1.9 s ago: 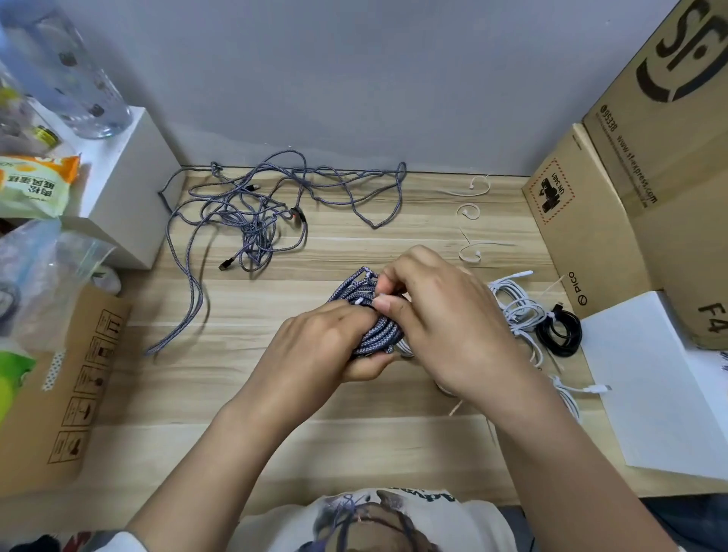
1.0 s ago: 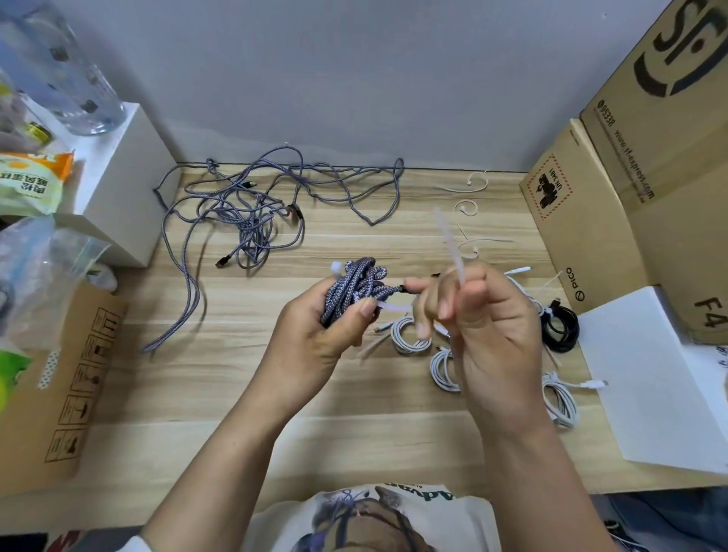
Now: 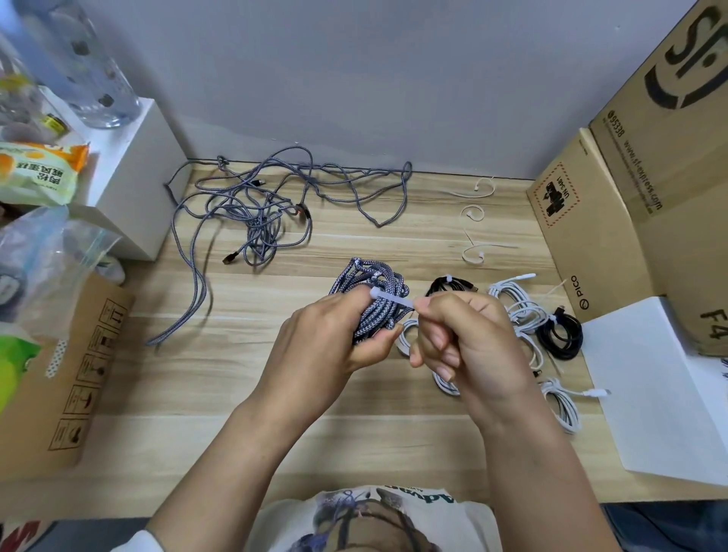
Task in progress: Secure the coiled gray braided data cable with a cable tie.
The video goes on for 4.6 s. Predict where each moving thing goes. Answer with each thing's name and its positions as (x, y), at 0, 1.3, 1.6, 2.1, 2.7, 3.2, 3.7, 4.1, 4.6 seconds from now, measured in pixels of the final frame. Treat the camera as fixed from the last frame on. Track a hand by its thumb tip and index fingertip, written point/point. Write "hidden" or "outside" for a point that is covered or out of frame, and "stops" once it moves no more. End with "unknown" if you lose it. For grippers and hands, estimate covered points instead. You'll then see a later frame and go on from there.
coiled gray braided cable: (371, 296) (349, 318) (365, 318) (401, 373) (421, 351) (395, 313) (390, 326) (382, 315) (381, 321)
translucent white cable tie: (396, 298) (380, 323) (384, 316) (394, 331) (421, 298) (415, 321) (412, 346) (401, 342) (395, 349)
left hand: (396, 325)/(384, 304) (368, 334)/(356, 343) (373, 320)/(384, 329) (388, 298)/(408, 351) (421, 289)/(434, 312) (415, 343)/(437, 339) (417, 375)/(419, 372) (413, 365)/(412, 370) (419, 368)/(399, 372)
right hand: (415, 305)/(438, 352) (444, 269)/(442, 289) (491, 276)/(476, 296) (454, 269)/(435, 301) (507, 232)/(490, 258) (527, 242)/(506, 283) (434, 333)/(446, 333) (425, 321)/(447, 306) (414, 343)/(434, 327)

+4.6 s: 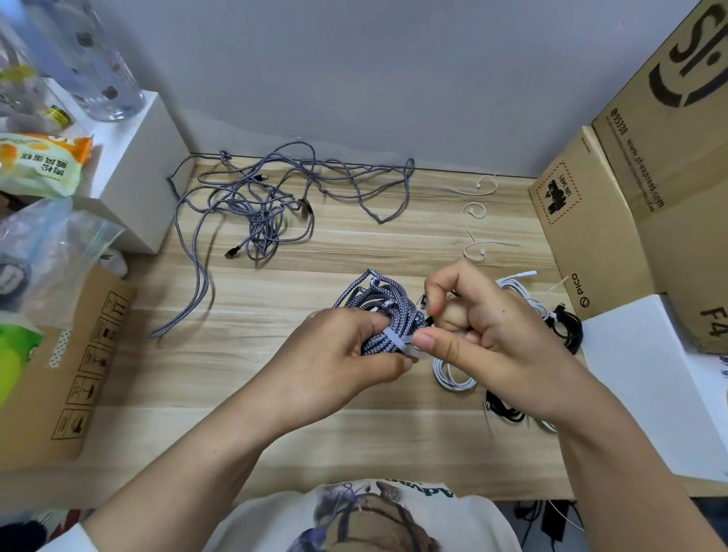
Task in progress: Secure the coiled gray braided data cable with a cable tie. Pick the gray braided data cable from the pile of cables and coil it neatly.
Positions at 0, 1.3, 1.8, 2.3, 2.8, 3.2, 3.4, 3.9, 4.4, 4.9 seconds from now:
coiled gray braided cable: (383, 312) (378, 400) (391, 397) (407, 383) (406, 382) (393, 387) stops
translucent white cable tie: (398, 339) hidden (405, 364) (412, 356) (413, 354) hidden hidden hidden hidden hidden
loose gray braided cable: (253, 221) (253, 221) (253, 221) (253, 221) (253, 221) (253, 221) (253, 221) (239, 221) (277, 232) (277, 250)
left hand: (421, 359)/(401, 363) (399, 416)/(400, 405) (400, 405)/(384, 360) (400, 378)/(395, 368) (402, 375)/(392, 360) (307, 324)/(315, 317) (229, 295)/(218, 275) (208, 274)/(223, 272) (236, 227)/(270, 252) (219, 216)/(237, 217)
right hand: (417, 333)/(437, 318) (329, 357)/(321, 354) (397, 390)/(394, 361) (413, 370)/(419, 352) (416, 364)/(423, 350) (368, 312)/(370, 303) (313, 297)/(313, 285) (248, 284)/(248, 286) (287, 240)/(273, 246) (335, 262)/(324, 270)

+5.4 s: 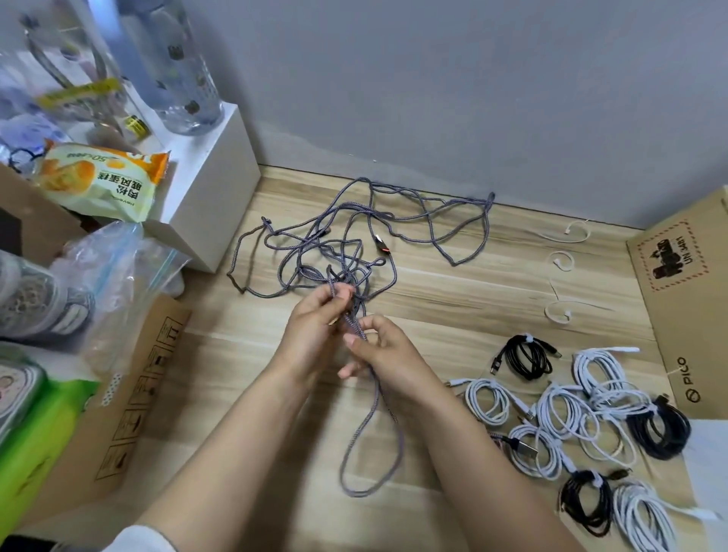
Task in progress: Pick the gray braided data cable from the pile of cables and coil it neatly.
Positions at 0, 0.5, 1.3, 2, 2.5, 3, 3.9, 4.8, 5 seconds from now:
loose gray braided cable: (353, 313) (377, 279) (414, 308) (436, 322) (427, 327) (429, 343) (484, 317) (457, 316) (467, 317)
loose gray braided cable with orange plug: (379, 212) (379, 212) (379, 212) (379, 212) (379, 212) (379, 212) (363, 208) (360, 214) (362, 215)
left hand: (346, 292)/(350, 291) (304, 239)/(307, 231) (399, 282)/(412, 277) (334, 255)/(345, 254) (312, 246)/(325, 253) (352, 325)/(362, 316) (322, 219)/(320, 242) (352, 261)/(365, 244) (314, 239)/(324, 235)
right hand: (342, 339)/(351, 335) (432, 293)/(459, 332) (433, 281)/(412, 277) (424, 308)/(472, 328) (412, 308)/(445, 322) (403, 297)/(450, 319) (472, 268)/(526, 300) (453, 254)/(446, 301) (472, 258)/(468, 305)

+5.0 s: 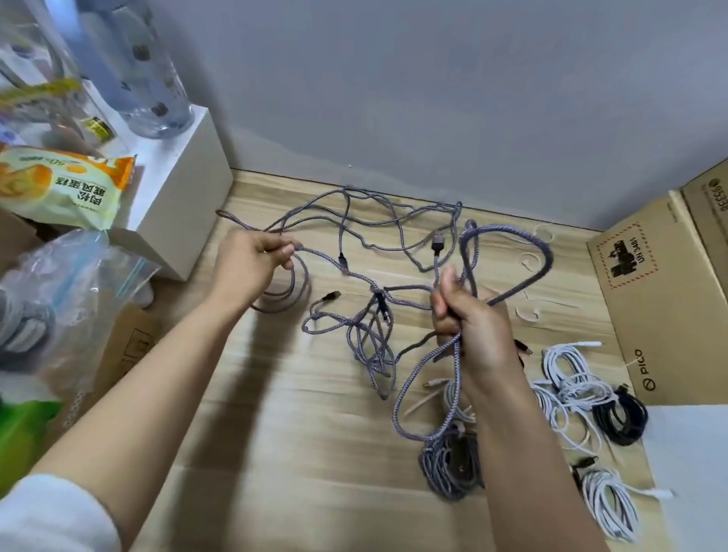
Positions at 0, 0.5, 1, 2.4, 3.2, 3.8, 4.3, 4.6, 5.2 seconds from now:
loose gray braided cable: (444, 319) (477, 318) (485, 381) (451, 420) (493, 430) (494, 433) (498, 426) (504, 429) (487, 448)
loose gray braided cable with orange plug: (339, 220) (335, 217) (339, 237) stops
left hand: (291, 245)/(301, 241) (276, 246)/(274, 227) (374, 393)/(366, 370) (367, 382)/(374, 344) (395, 468)/(393, 457) (404, 452)/(381, 455) (384, 440)/(377, 459) (372, 466)/(391, 399) (306, 379)/(350, 370)
right hand: (447, 262)/(445, 308) (484, 262)/(483, 313) (510, 325)/(505, 385) (490, 367)/(470, 430) (516, 373)/(517, 417) (517, 383)/(518, 427) (514, 365)/(535, 425) (536, 376)/(532, 398) (473, 380)/(491, 429)

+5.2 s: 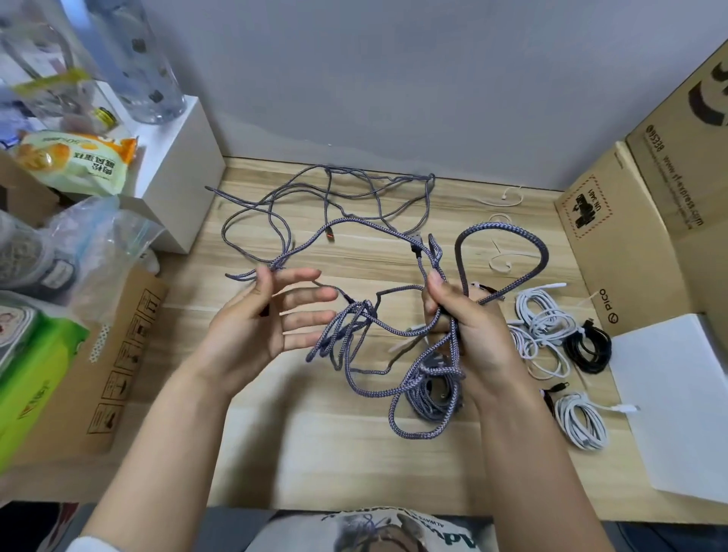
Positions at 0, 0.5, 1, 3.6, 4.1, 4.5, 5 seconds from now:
loose gray braided cable: (432, 319) (425, 317) (396, 314) (427, 302) (430, 311) (436, 307) (425, 318)
left hand: (281, 264)/(323, 278) (349, 333)/(352, 295) (332, 285)/(357, 269) (371, 288)/(382, 292) (416, 284)/(399, 275) (394, 281)/(389, 273) (400, 323)/(373, 278)
right hand: (419, 269)/(436, 306) (440, 263)/(426, 283) (404, 273)/(373, 275) (425, 264)/(390, 294) (409, 274)/(387, 313) (420, 273)/(398, 303) (393, 292)/(390, 323)

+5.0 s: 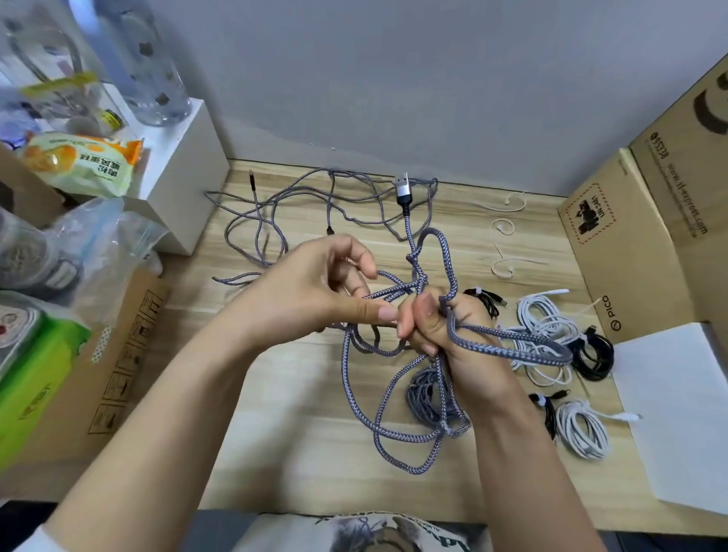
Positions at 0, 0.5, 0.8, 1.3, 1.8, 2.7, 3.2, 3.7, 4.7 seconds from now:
loose gray braided cable: (427, 324) (427, 323) (451, 311) (453, 315) (515, 308) (460, 315) (471, 301) (430, 292) (410, 326)
left hand: (401, 329)/(375, 283) (374, 319)/(399, 299) (341, 318)/(328, 275) (291, 224)/(285, 258) (227, 281)/(218, 289) (414, 280)/(419, 313) (241, 213)/(251, 216) (330, 254)/(335, 274) (279, 261)/(289, 260)
right hand: (395, 298)/(392, 329) (401, 305)/(398, 333) (475, 267)/(461, 315) (484, 272)/(477, 318) (558, 258)/(541, 305) (483, 263)/(455, 309) (493, 266)/(464, 258) (453, 236)/(386, 257) (413, 269)/(378, 297)

